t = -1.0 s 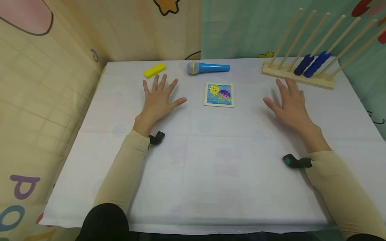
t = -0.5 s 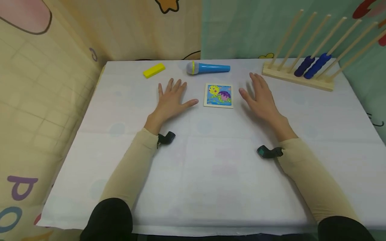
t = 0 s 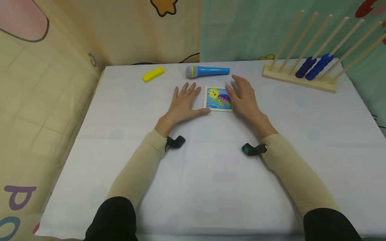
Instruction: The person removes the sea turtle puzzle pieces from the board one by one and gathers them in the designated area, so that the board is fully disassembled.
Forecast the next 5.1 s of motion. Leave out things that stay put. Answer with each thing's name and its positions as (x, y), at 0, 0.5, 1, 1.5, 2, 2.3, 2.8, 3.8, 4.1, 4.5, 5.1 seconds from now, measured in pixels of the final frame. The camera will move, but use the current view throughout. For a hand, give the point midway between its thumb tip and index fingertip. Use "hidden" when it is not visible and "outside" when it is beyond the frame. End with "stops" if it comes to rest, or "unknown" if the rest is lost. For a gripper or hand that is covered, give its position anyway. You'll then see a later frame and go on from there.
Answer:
right hand: (228, 81) (214, 84) (212, 89) (209, 89) (208, 87) (209, 85) (208, 88) (210, 87) (210, 86) (208, 84) (218, 78)

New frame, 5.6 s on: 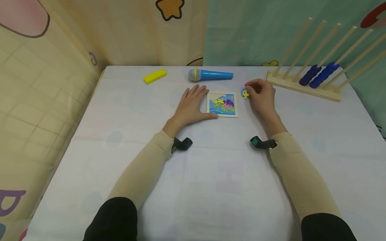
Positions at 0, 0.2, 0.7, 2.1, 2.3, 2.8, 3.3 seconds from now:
blue and yellow puzzle edge piece with sky: (222, 97) (222, 97) (222, 97) (223, 99) (223, 98) (235, 93) (258, 92)
right hand: (247, 84) (248, 83) (224, 92) (221, 98) (222, 98) (236, 85) (258, 84)

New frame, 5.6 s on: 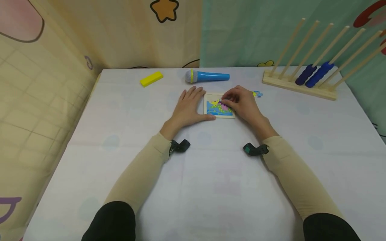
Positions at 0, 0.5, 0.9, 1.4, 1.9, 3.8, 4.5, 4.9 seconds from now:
blue puzzle corner piece with purple tip: (227, 99) (228, 99) (228, 98) (227, 95) (238, 93) (272, 94) stops
right hand: (222, 99) (222, 99) (222, 97) (224, 93) (239, 83) (241, 85) (210, 100) (211, 100)

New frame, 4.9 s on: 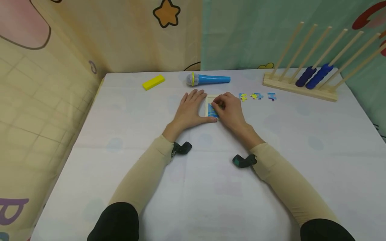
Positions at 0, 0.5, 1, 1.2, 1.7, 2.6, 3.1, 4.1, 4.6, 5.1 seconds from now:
blue puzzle edge piece with yellow flipper: (212, 107) (214, 106) (214, 105) (220, 104) (245, 106) (246, 108) stops
right hand: (212, 103) (211, 103) (212, 99) (218, 100) (244, 99) (248, 105) (247, 106) (217, 104) (217, 104) (218, 101)

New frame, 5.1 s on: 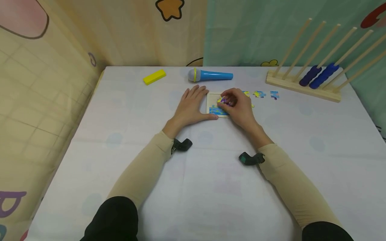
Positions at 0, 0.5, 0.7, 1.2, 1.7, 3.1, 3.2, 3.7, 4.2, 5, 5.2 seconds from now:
yellow, green and purple puzzle center piece: (222, 101) (224, 101) (237, 102) (262, 105) stops
puzzle piece with pink and purple shell: (230, 105) (230, 105) (230, 105) (230, 105) (230, 105) (230, 104) (230, 104) (230, 104) (231, 103) (263, 98) (271, 101)
right hand: (220, 98) (226, 93) (240, 93) (265, 96) (267, 96) (226, 104) (225, 103) (226, 102) (230, 98) (266, 88) (276, 91)

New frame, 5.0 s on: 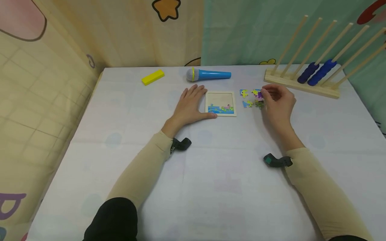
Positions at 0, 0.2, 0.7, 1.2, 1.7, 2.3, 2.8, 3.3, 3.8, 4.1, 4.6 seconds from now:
puzzle piece with pink and purple shell: (261, 96) (269, 99) (271, 103) stops
right hand: (263, 86) (274, 89) (277, 93) (272, 97) (259, 95) (216, 99) (213, 102) (213, 102) (212, 101) (212, 101) (214, 98)

